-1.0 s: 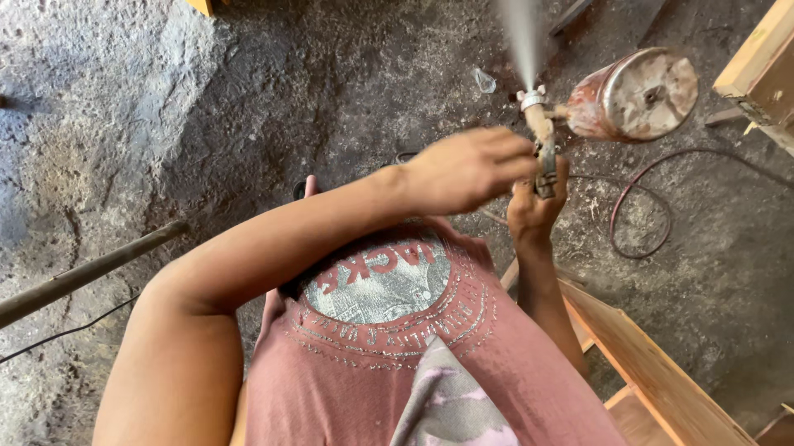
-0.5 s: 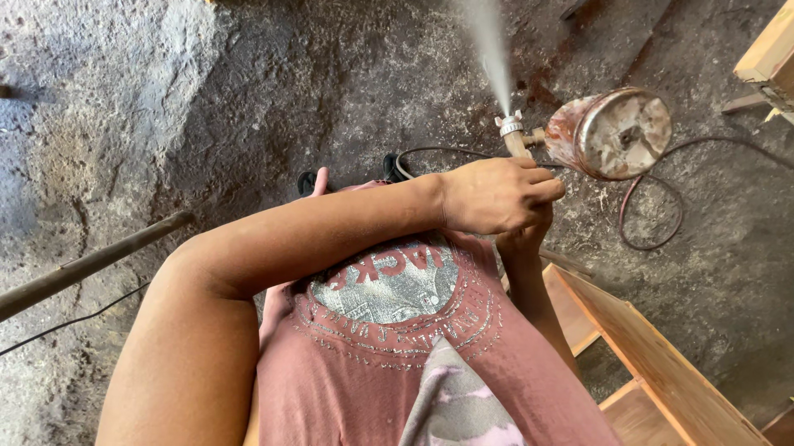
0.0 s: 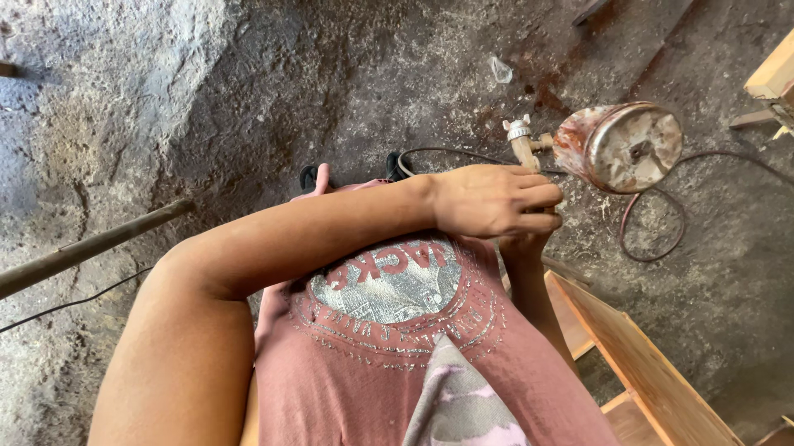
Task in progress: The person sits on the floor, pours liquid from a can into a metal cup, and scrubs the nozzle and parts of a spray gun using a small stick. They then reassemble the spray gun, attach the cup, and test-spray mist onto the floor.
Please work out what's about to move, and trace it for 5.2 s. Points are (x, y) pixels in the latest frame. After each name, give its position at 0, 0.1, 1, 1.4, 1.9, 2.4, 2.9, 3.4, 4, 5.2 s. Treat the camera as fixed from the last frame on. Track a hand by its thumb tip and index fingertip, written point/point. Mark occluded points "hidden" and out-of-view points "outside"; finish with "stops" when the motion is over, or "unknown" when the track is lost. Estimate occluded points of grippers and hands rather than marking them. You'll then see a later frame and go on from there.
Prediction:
metal spray gun with paint-stained cup: (531, 152) (531, 148) (515, 152) (555, 148) (599, 165) (618, 191) (609, 191) (596, 180) (622, 175) (578, 116)
left hand: (525, 233)/(545, 217) (525, 219)/(540, 201) (494, 89)/(485, 113) (467, 92)/(461, 104) (564, 234)/(596, 218) (632, 287)/(629, 272) (606, 283)/(599, 271) (602, 269)/(598, 254) (588, 264)/(610, 252) (548, 180)/(568, 155)
right hand: (511, 207)/(526, 190) (515, 198)/(524, 188) (510, 206)/(509, 169) (551, 187)/(532, 174) (575, 208)/(574, 195) (590, 209)/(599, 204) (585, 208)/(597, 203) (583, 210)/(595, 203) (600, 208)/(611, 211) (594, 159)/(571, 143)

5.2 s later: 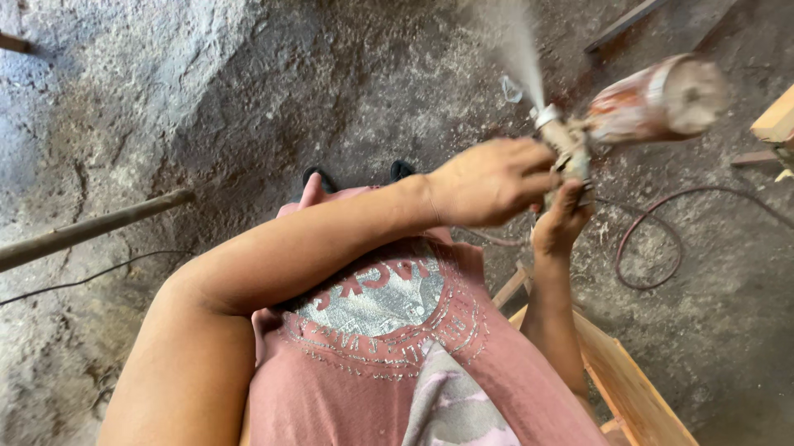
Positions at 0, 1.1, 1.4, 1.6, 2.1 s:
metal spray gun with paint-stained cup: (569, 142) (649, 56) (559, 41) (458, 69) (260, 67)
left hand: (536, 201)/(556, 179) (533, 146)/(541, 152) (504, 146)/(506, 145) (423, 136)/(423, 127) (239, 137)/(246, 153)
right hand: (581, 184)/(561, 168) (683, 107)/(628, 55) (593, 101)/(539, 78) (493, 113)/(465, 103) (299, 101)/(304, 96)

